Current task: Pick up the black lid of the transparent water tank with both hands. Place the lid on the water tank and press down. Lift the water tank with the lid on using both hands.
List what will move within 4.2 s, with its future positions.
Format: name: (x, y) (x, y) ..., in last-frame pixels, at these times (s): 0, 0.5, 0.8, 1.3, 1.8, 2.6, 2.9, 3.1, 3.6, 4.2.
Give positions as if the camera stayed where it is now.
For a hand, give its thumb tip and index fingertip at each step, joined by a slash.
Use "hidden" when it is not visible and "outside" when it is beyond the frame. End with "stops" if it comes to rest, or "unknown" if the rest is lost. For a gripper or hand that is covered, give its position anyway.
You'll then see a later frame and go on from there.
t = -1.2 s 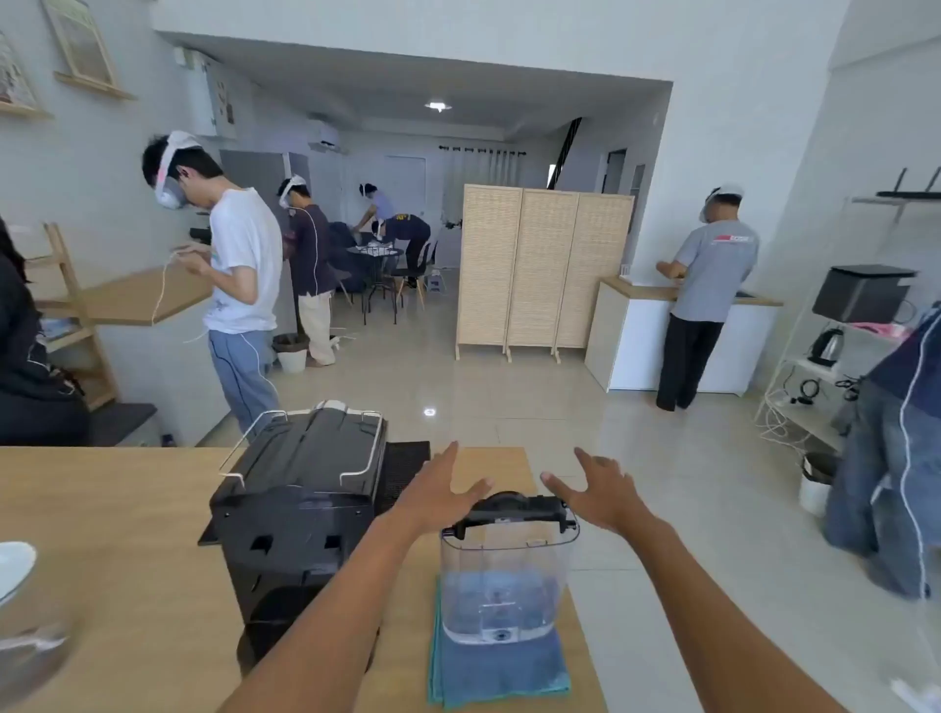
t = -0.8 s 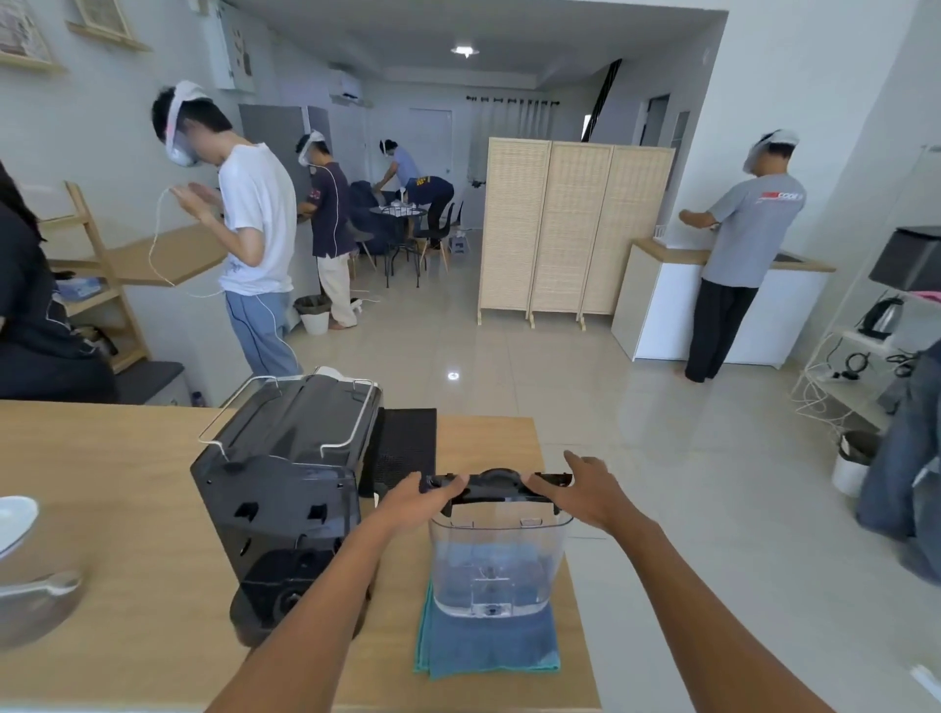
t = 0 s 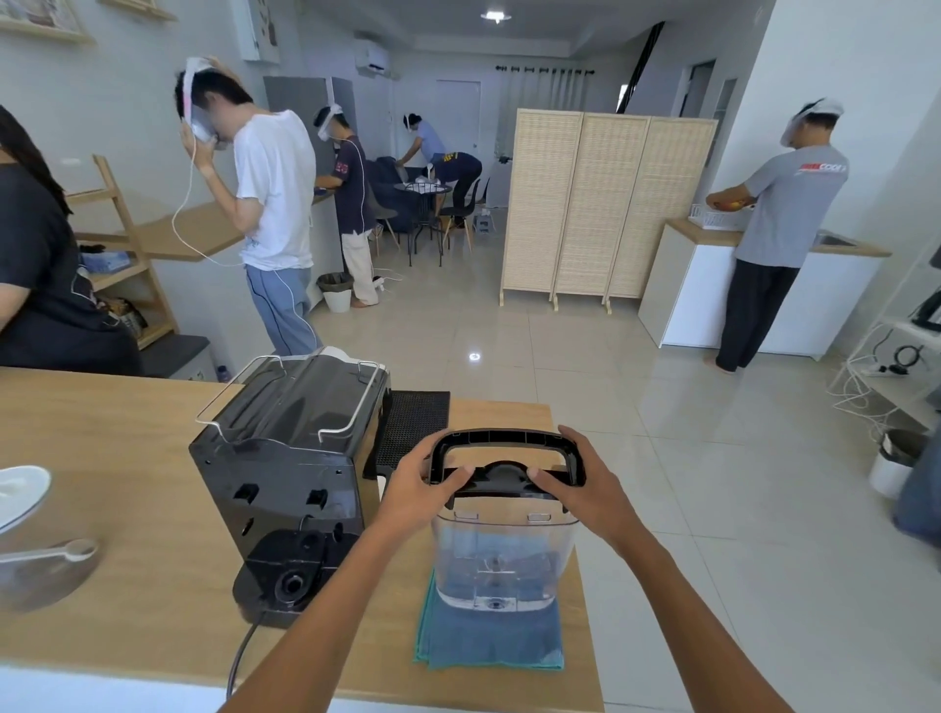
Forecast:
black water tank lid: (504, 457) (507, 466) (508, 473) (511, 485) (505, 491) (494, 496) (438, 495) (369, 497) (236, 468) (209, 438)
transparent water tank: (500, 550) (500, 550) (500, 550) (500, 550) (500, 550) (491, 563) (447, 572) (387, 581) (277, 552) (258, 523)
left hand: (472, 466)/(461, 430) (458, 439)/(463, 434) (457, 448)/(456, 438) (459, 476)/(451, 439) (486, 502)/(442, 443) (468, 538)/(438, 466) (408, 548)/(376, 464) (341, 549)/(311, 460) (212, 518)/(183, 430) (201, 481)/(167, 401)
right hand: (529, 468)/(558, 426) (552, 459)/(573, 421) (564, 461)/(567, 427) (551, 481)/(574, 432) (540, 500)/(565, 446) (516, 550)/(549, 459) (464, 557)/(506, 453) (398, 560)/(455, 452) (266, 520)/(344, 424) (245, 482)/(314, 397)

